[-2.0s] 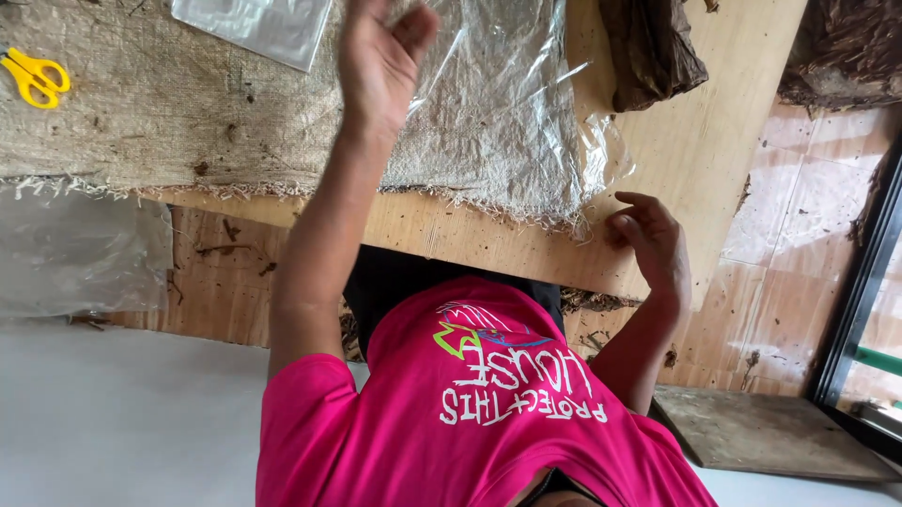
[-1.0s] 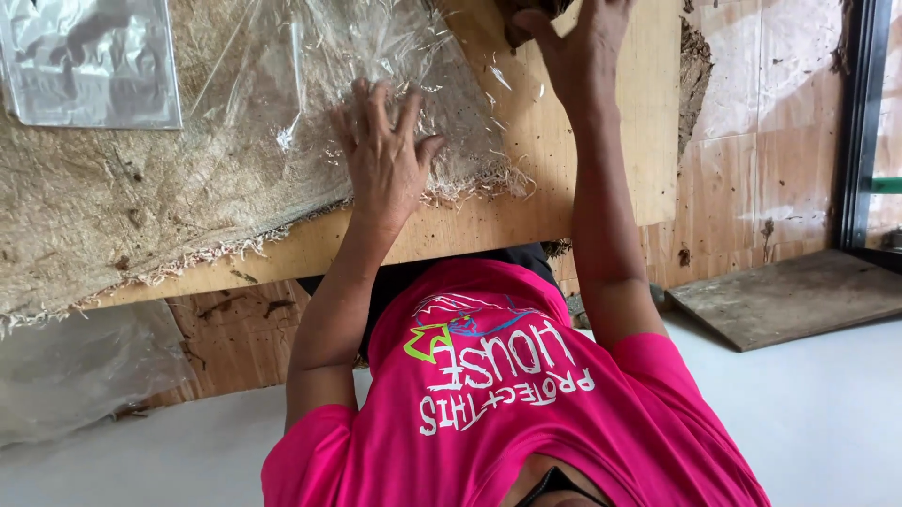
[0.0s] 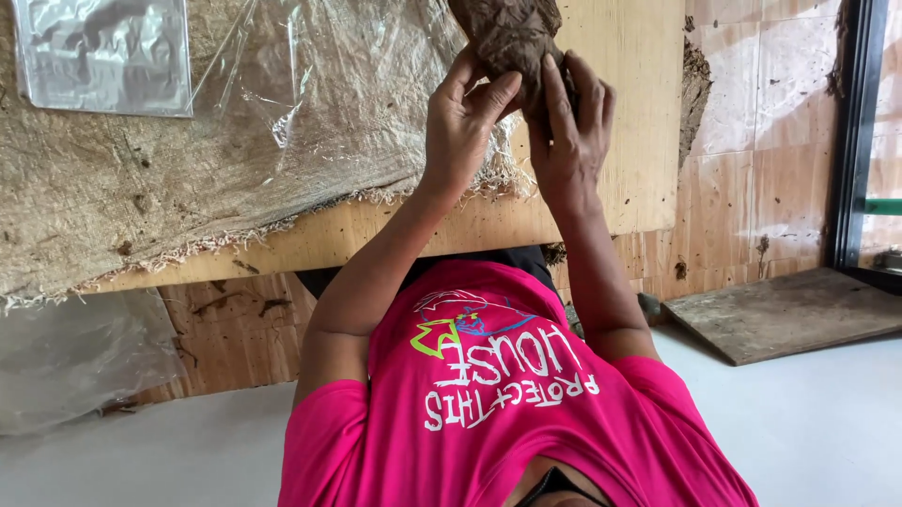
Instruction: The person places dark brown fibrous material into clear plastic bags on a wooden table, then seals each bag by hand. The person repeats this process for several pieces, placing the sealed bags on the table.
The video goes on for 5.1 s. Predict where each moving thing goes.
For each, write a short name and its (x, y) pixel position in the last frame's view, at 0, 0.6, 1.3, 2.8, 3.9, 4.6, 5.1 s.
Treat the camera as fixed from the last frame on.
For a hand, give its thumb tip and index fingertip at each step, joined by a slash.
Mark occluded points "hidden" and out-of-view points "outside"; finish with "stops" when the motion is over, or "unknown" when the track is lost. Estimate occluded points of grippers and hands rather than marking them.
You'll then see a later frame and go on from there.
dark brown leaf bundle: (510, 42) (532, 216) (611, 129) (562, 121) (559, 159) (539, 160) (512, 153)
clear plastic bag: (409, 77) (409, 77) (439, 85) (493, 92) (506, 65) (510, 70) (518, 91)
left hand: (517, 83)/(502, 41) (549, 222)/(565, 226) (493, 121)/(481, 116) (435, 8)/outside (490, 136)/(543, 75) (476, 148)/(563, 118) (508, 201)/(560, 178)
right hand: (524, 94)/(552, 62) (606, 252)/(548, 202) (606, 147)/(678, 95) (552, 141)/(560, 160) (555, 207)/(545, 181) (543, 191)/(532, 155) (527, 191)/(540, 135)

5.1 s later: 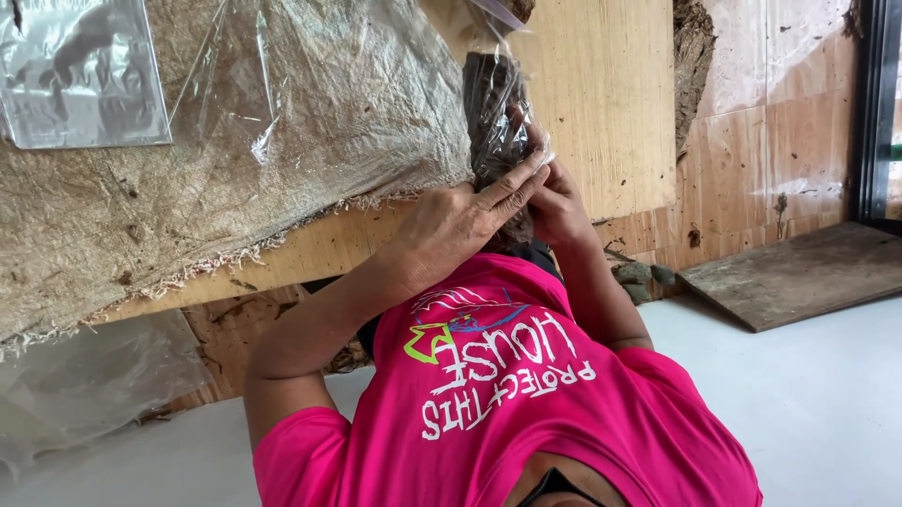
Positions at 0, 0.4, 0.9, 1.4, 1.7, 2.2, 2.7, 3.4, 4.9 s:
dark brown leaf bundle: (498, 144) (481, 142) (500, 116) (432, 137) (428, 137) (321, 81) (294, 76) (331, 84) (456, 228)
clear plastic bag: (490, 85) (483, 113) (512, 124) (456, 148) (455, 143) (373, 91) (355, 91) (379, 95) (466, 210)
left hand: (495, 197)/(546, 170) (490, 244)/(555, 223) (523, 295)/(577, 277) (436, 148)/(397, 90) (464, 136)/(419, 102) (316, 67)/(318, 44) (277, 63)/(285, 28) (315, 77)/(326, 45) (495, 225)/(497, 145)
right hand: (519, 181)/(527, 121) (480, 174)/(484, 116) (502, 141)/(522, 93) (463, 152)/(460, 98) (456, 152)/(467, 118) (465, 177)/(477, 79) (491, 136)/(501, 84) (468, 139)/(473, 89) (530, 100)/(500, 97)

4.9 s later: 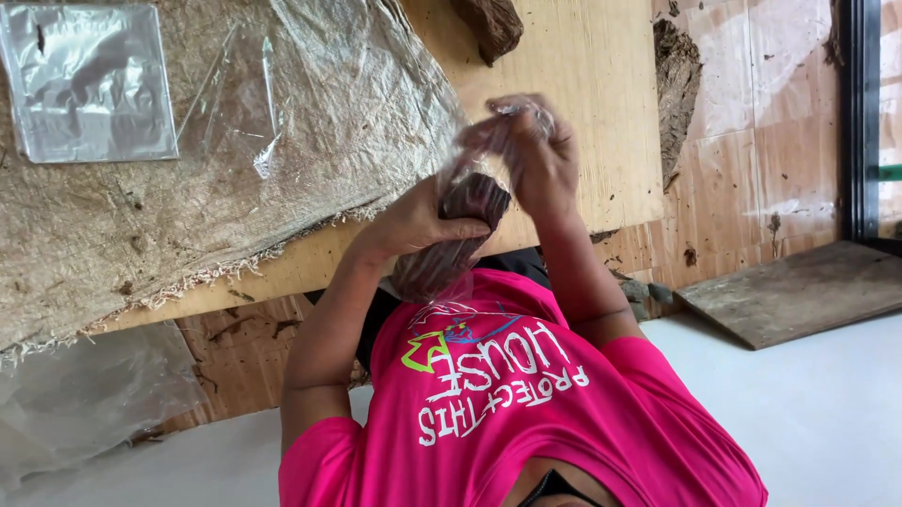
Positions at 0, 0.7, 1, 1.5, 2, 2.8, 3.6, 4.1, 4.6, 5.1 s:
dark brown leaf bundle: (451, 237) (450, 242) (459, 241) (464, 250) (467, 266) (423, 281) hidden hidden (364, 189) (576, 36)
clear plastic bag: (459, 218) (455, 221) (458, 227) (465, 233) (470, 255) (429, 265) (459, 289) (474, 267) (376, 194) (576, 36)
left hand: (488, 233)/(490, 158) (483, 236)/(488, 190) (486, 241)/(485, 203) (491, 266)/(488, 209) (492, 267)/(498, 264) (450, 229)/(459, 254) (475, 307)/(455, 304) (462, 285)/(455, 268) (422, 249)/(436, 232) (480, 107)/(481, 107)
right hand: (518, 114)/(490, 111) (485, 156)/(453, 103) (549, 59)/(495, 76) (464, 160)/(453, 177) (465, 165)/(454, 159) (489, 150)/(508, 149) (485, 295)/(477, 281) (521, 257)/(508, 250) (511, 242)/(516, 247) (497, 134)/(503, 138)

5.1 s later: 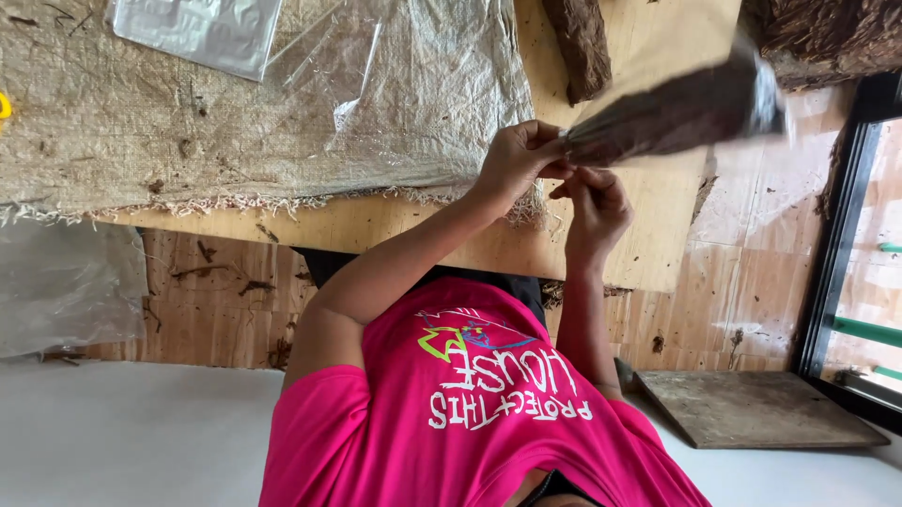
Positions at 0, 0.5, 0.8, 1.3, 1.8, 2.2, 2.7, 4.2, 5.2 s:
dark brown leaf bundle: (676, 113) (648, 267) (521, 265) (505, 278) (524, 257) (509, 261) (485, 258) (489, 268) (477, 272)
clear plastic bag: (676, 113) (667, 267) (521, 265) (505, 278) (524, 255) (510, 258) (485, 258) (489, 268) (477, 272)
left hand: (571, 142)/(567, 144) (591, 197)/(582, 198) (581, 199)/(579, 201) (543, 228)/(548, 227) (540, 202)/(537, 196) (532, 195)/(532, 198) (527, 193)/(529, 167) (522, 211)/(523, 205) (527, 220)/(532, 215)
right hand: (571, 172)/(576, 177) (579, 212)/(570, 221) (580, 210)/(576, 209) (555, 215)/(545, 219) (546, 197)/(546, 191) (535, 197)/(541, 202) (529, 200)/(534, 187) (534, 208)/(538, 208) (531, 233)/(533, 216)

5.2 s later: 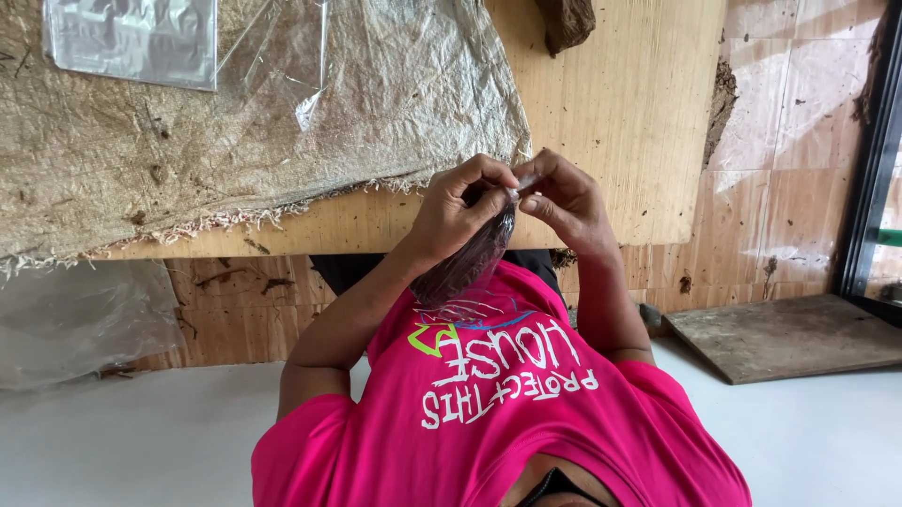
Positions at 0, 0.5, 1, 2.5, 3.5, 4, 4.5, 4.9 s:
dark brown leaf bundle: (465, 253) (457, 265) (481, 171) (564, 150) (557, 156) (579, 281) (584, 285) (583, 297)
clear plastic bag: (465, 253) (457, 265) (476, 169) (564, 143) (561, 151) (581, 280) (587, 285) (589, 298)
left hand: (509, 190)/(513, 184) (526, 207)/(525, 196) (411, 122)/(399, 93) (488, 167)/(492, 137) (517, 207)/(516, 154) (542, 264)/(560, 238) (554, 274)/(572, 235) (551, 260)/(562, 234)
right hand: (517, 203)/(517, 183) (525, 190)/(527, 184) (500, 238)/(509, 158) (630, 156)/(660, 90) (655, 122)/(633, 115) (687, 122)/(652, 102) (622, 123)/(621, 116) (571, 139)/(573, 135)

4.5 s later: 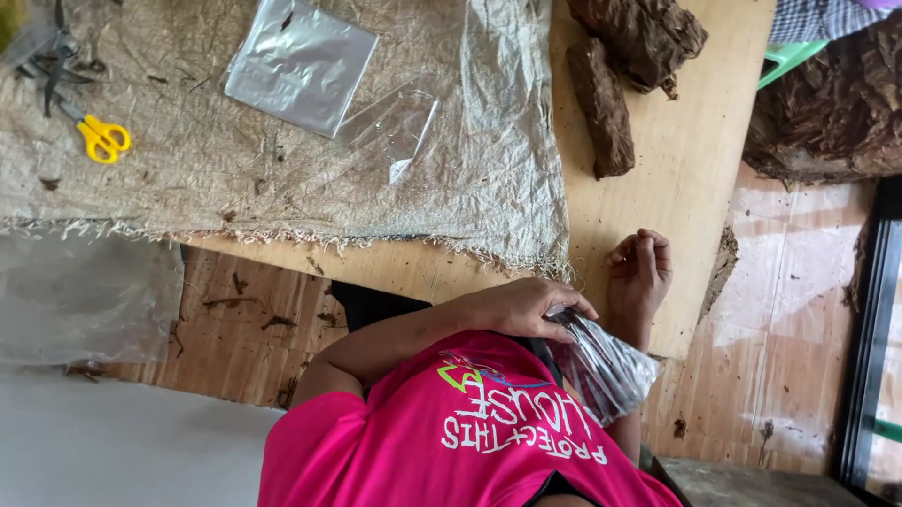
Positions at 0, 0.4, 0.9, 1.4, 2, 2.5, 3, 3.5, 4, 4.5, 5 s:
dark brown leaf bundle: (598, 363) (593, 378) (657, 270) (582, 374) (565, 269) (545, 349) hidden hidden hidden hidden hidden
clear plastic bag: (600, 363) (599, 379) (658, 265) (585, 374) (569, 269) (548, 349) hidden hidden hidden hidden hidden
clear plastic bag: (390, 130) (390, 130) (390, 130) (390, 130) (390, 130) (390, 130) (390, 130) (390, 130) (393, 120) (493, 159) (505, 152)
left hand: (572, 346)/(593, 317) (570, 337)/(582, 317) (569, 274)/(573, 245) (551, 346)/(568, 323) (527, 245)/(545, 217) (535, 328)/(556, 313) (479, 134)/(482, 109) (508, 169)/(520, 153) (412, 152)/(401, 153) (460, 164)/(453, 163) (479, 160)/(475, 156)
right hand: (645, 239)/(645, 233) (601, 242)/(603, 239) (586, 259)/(598, 250) (609, 253)/(619, 242) (610, 261)/(612, 248) (641, 257)/(640, 249) (639, 253)/(638, 248) (637, 257)/(638, 250) (621, 245)/(620, 239) (504, 184)/(498, 171) (548, 177)/(531, 155)

